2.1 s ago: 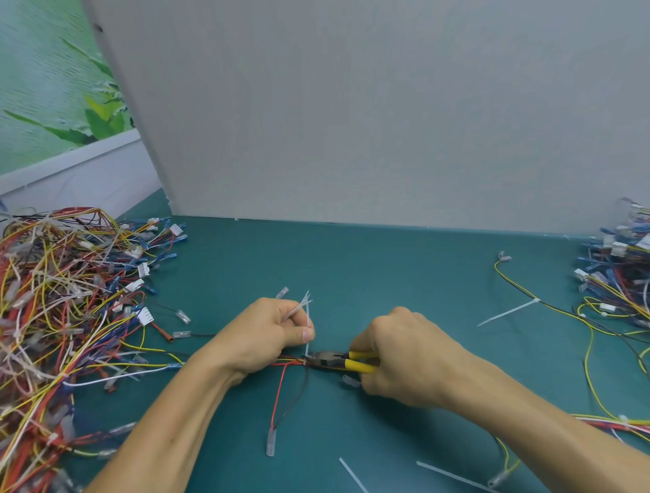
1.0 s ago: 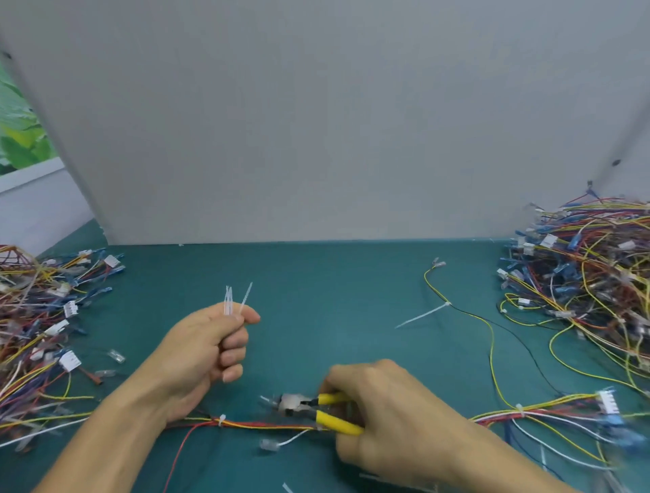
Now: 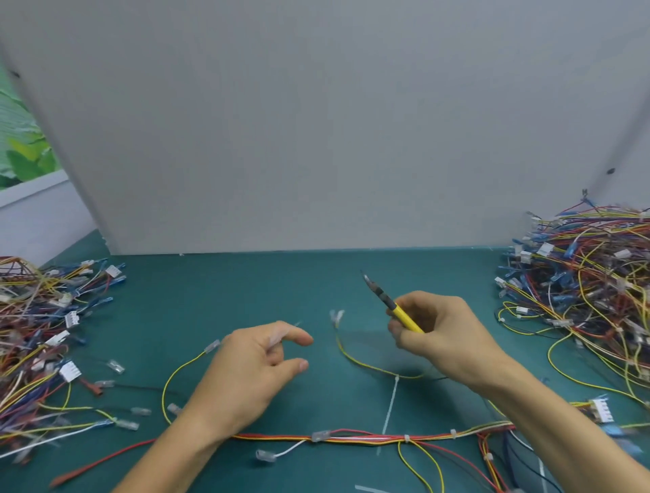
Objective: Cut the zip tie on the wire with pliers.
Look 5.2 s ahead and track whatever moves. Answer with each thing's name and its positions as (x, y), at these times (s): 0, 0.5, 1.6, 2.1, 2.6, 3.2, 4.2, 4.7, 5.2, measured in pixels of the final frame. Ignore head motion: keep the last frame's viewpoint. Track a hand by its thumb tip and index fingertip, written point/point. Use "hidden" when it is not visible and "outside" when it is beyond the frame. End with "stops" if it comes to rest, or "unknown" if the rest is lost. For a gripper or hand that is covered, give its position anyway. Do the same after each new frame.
yellow-handled pliers: (402, 315) (406, 353) (391, 351) (385, 351) (384, 362) (390, 354) (386, 385) (379, 398) (376, 396)
red and yellow wire harness: (361, 438) (370, 437) (373, 445) (359, 451) (355, 453) (350, 466) (345, 469) stops
bunch of white zip tie tails: (276, 340) (341, 353) (376, 397) (345, 376) (325, 362) (321, 344) (326, 357) stops
left hand: (305, 358)/(312, 349) (359, 344)/(347, 368) (395, 366)/(388, 370) (363, 380)/(351, 384) (347, 365)/(345, 373) (343, 355)/(334, 370) (337, 357)/(330, 374) (331, 359)/(326, 376) (333, 358)/(324, 372)
right hand: (392, 332)/(388, 324) (427, 372)/(408, 352) (396, 389)/(380, 370) (389, 377)/(380, 363) (387, 380)/(385, 370) (390, 369)/(394, 365) (402, 385)/(399, 381) (401, 395)/(392, 394) (395, 392)/(390, 390)

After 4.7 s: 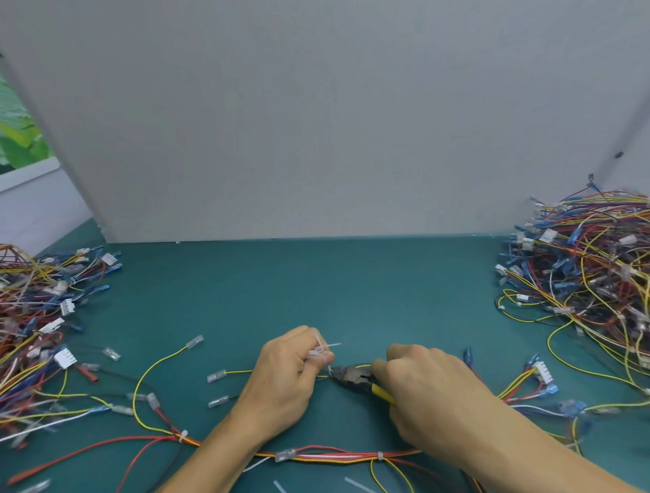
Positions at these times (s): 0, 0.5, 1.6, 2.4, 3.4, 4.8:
yellow-handled pliers: (376, 385) (372, 383) (370, 370) (364, 369) (447, 367) (430, 310)
red and yellow wire harness: (338, 456) (339, 459) (337, 458) (337, 459) (353, 457) (327, 347)
bunch of white zip tie tails: (321, 349) (322, 345) (322, 347) (319, 340) (369, 442) outside
left hand: (328, 346)/(322, 363) (329, 345)/(321, 359) (329, 346)/(319, 361) (327, 339)/(316, 357) (343, 439)/(356, 434) outside
right hand: (398, 382)/(389, 381) (391, 380)/(386, 377) (398, 366)/(392, 369) (394, 370)/(394, 372) (434, 383)/(444, 373) (442, 322)/(435, 311)

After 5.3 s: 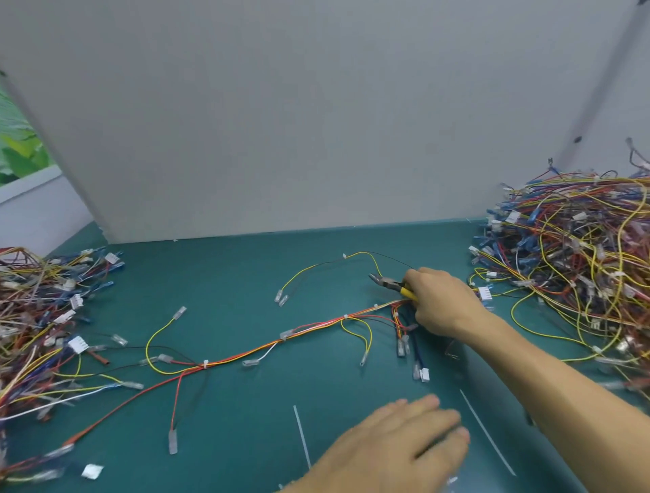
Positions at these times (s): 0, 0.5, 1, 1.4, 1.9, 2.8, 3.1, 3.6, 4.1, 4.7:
yellow-handled pliers: (405, 291) (406, 292) (407, 293) (406, 294) (407, 296) (402, 300) (393, 315) (419, 280) (390, 305) (399, 265)
red and yellow wire harness: (315, 326) (317, 326) (319, 327) (315, 327) (317, 331) (312, 312) (310, 328) (310, 363) (317, 360) (328, 350)
bunch of white zip tie tails: (347, 481) (302, 488) hidden hidden hidden hidden hidden hidden hidden hidden
left hand: (466, 467)/(478, 441) (421, 464)/(438, 471) (328, 404)/(311, 376) (233, 346)/(214, 355) (239, 320)/(209, 332) (228, 295)/(193, 318) (232, 292)/(227, 302) (235, 300)/(238, 290) (239, 290)/(237, 281) (297, 266)/(297, 256)
right hand: (413, 298)/(410, 290) (412, 299)/(409, 291) (412, 299)/(407, 291) (405, 302)/(403, 291) (405, 299)/(402, 290) (410, 297)/(402, 287) (418, 321)/(410, 314) (403, 281)/(424, 293) (389, 310)/(403, 314) (359, 266)/(370, 269)

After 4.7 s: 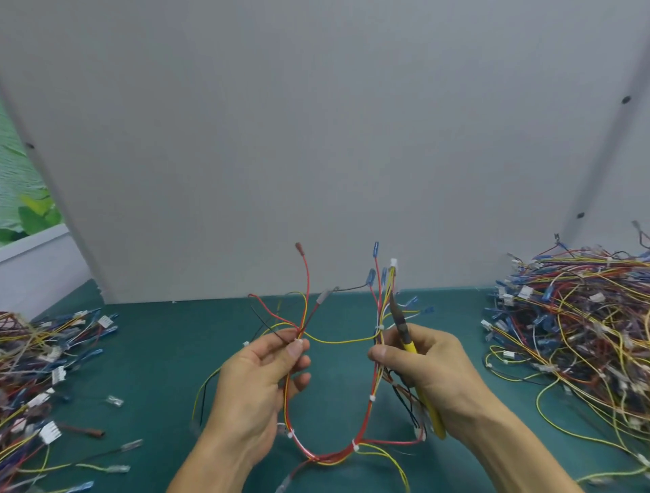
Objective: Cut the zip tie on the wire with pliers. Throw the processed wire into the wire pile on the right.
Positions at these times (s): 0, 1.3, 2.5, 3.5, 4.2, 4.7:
yellow-handled pliers: (412, 354) (455, 347) (449, 351) (388, 376) (444, 277) outside
red and yellow wire harness: (333, 456) (330, 355) (348, 363) (335, 349) (356, 353) outside
left hand: (301, 347)/(301, 336) (228, 326)/(222, 316) (273, 356)/(276, 367) (337, 349)/(351, 348) (331, 382)/(315, 357) (305, 424)/(299, 436)
right hand: (368, 352)/(381, 357) (425, 307)/(432, 309) (431, 305)/(442, 310) (362, 337)/(354, 356) (430, 220)/(429, 225) outside

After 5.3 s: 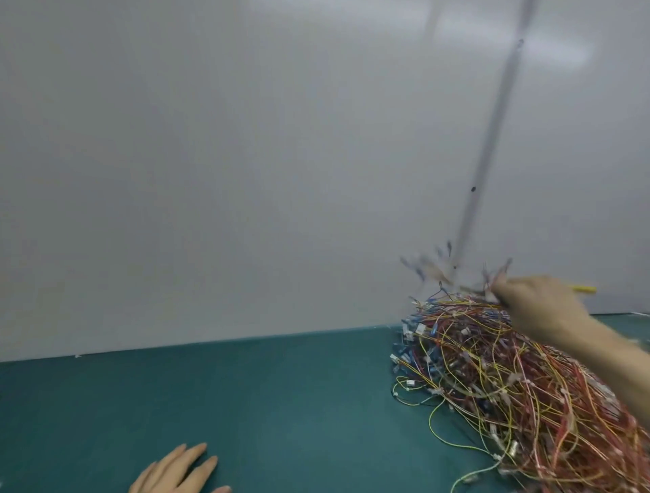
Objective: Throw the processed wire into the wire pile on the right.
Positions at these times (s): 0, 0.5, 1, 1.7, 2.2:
yellow-handled pliers: (543, 291) (539, 311) (445, 324) (345, 484) (347, 489)
red and yellow wire harness: (523, 330) (539, 357) (531, 347) stops
left hand: (234, 467)/(229, 450) (234, 461)/(226, 464) (233, 465)/(223, 472) (231, 465)/(219, 474) (214, 479)/outside
right hand: (509, 308)/(501, 310) (486, 315)/(494, 311) (405, 348)/(413, 333) outside/(309, 484) outside/(312, 482)

